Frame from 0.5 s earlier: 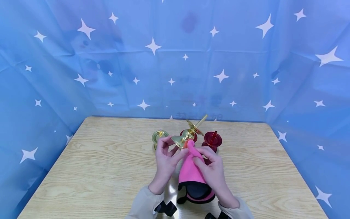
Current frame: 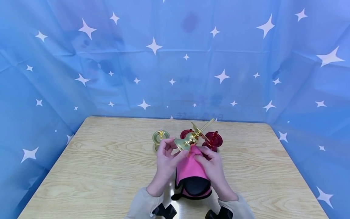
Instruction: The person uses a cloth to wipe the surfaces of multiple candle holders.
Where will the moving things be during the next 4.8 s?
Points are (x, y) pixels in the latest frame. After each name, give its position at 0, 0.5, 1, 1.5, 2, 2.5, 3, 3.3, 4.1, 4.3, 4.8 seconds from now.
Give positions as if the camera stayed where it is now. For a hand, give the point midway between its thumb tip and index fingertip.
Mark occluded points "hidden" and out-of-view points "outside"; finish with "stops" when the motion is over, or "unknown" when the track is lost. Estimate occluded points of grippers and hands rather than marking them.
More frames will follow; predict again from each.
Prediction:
gold candle holder: (192, 138) (193, 139) (184, 131) (186, 136) (184, 138) (182, 142) (171, 142) (160, 141) (138, 139) (137, 139) (135, 139)
pink cloth with black trim: (192, 173) (195, 170) (191, 170) (195, 170) (197, 169) (197, 170) (198, 167) (204, 166) (228, 171) (234, 172) (241, 176)
left hand: (186, 145) (186, 146) (180, 141) (184, 145) (185, 148) (186, 149) (176, 144) (167, 143) (146, 142) (144, 142) (142, 142)
right hand: (198, 151) (202, 144) (198, 150) (199, 152) (199, 152) (198, 152) (207, 151) (218, 150) (246, 154) (253, 155) (261, 159)

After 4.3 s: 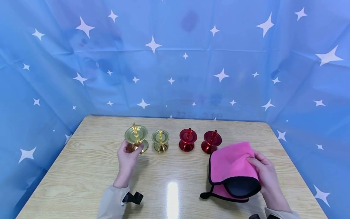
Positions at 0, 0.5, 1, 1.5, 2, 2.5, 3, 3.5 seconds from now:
gold candle holder: (136, 138) (134, 138) (133, 139) (133, 139) (132, 140) (133, 142) (132, 143) (133, 145)
pink cloth with black trim: (233, 172) (240, 175) (244, 177) stops
left hand: (143, 141) (142, 142) (140, 143) (139, 143) (139, 143) (139, 145) (139, 148) (139, 149)
right hand: (252, 154) (260, 158) (262, 160) (262, 167) stops

